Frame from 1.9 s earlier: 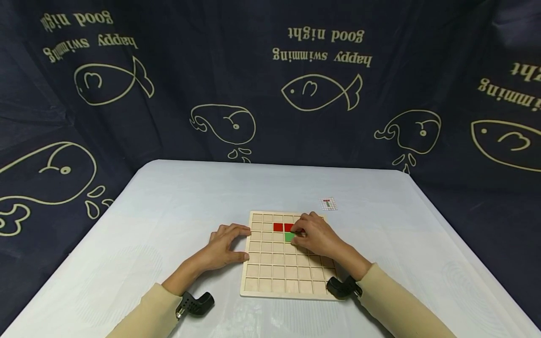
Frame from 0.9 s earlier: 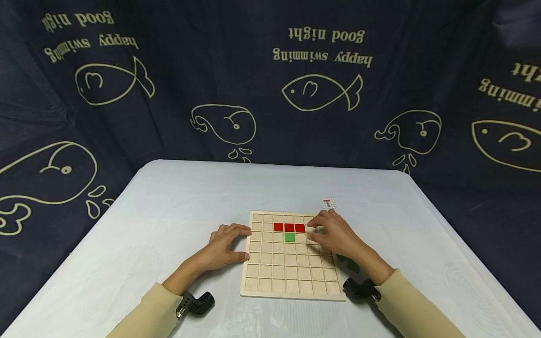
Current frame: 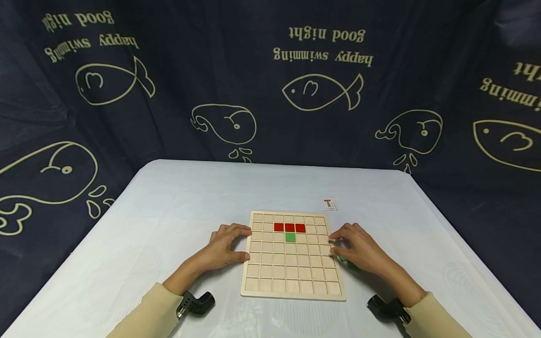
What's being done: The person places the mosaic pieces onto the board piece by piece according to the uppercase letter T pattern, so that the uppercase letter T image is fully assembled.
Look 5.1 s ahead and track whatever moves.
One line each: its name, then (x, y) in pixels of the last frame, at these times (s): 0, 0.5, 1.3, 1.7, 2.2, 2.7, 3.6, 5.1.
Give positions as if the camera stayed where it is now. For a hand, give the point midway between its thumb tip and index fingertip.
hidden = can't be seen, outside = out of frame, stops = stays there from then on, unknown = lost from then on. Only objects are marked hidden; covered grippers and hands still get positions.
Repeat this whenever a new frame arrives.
green square mosaic tile: (342, 258) (343, 255) (344, 256) (345, 256) (344, 254) (338, 249) (313, 241) (291, 246)
right hand: (332, 247) (337, 255) (344, 258) (346, 258) (346, 258) (340, 253) (314, 244) (291, 250)

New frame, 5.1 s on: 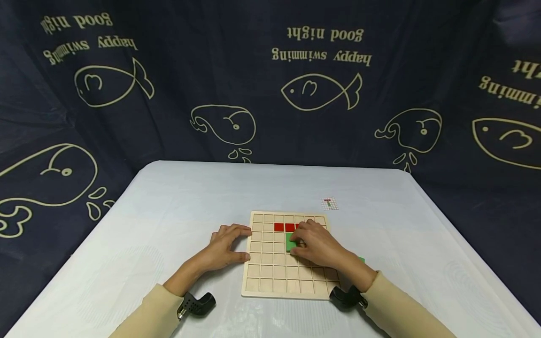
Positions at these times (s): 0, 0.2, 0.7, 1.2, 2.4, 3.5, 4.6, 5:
green square mosaic tile: (361, 260) (361, 260) (361, 260) (361, 260) hidden (360, 261) (359, 260) (348, 256)
right hand: (291, 250) (291, 251) (291, 251) (292, 251) (326, 245) (358, 263) (361, 264) (351, 259)

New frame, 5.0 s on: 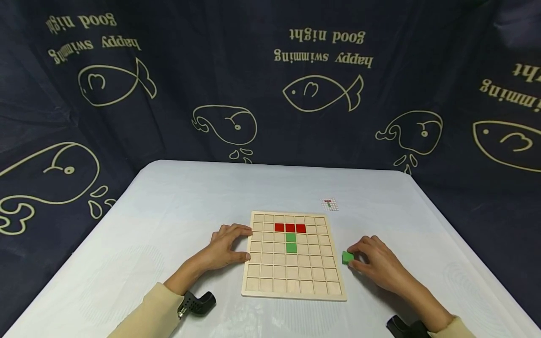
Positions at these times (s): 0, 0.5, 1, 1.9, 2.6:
green square mosaic tile: (347, 257) (323, 252) (304, 249) (292, 257) (292, 258)
right hand: (351, 260) (326, 256) (306, 252) (293, 261) (293, 262)

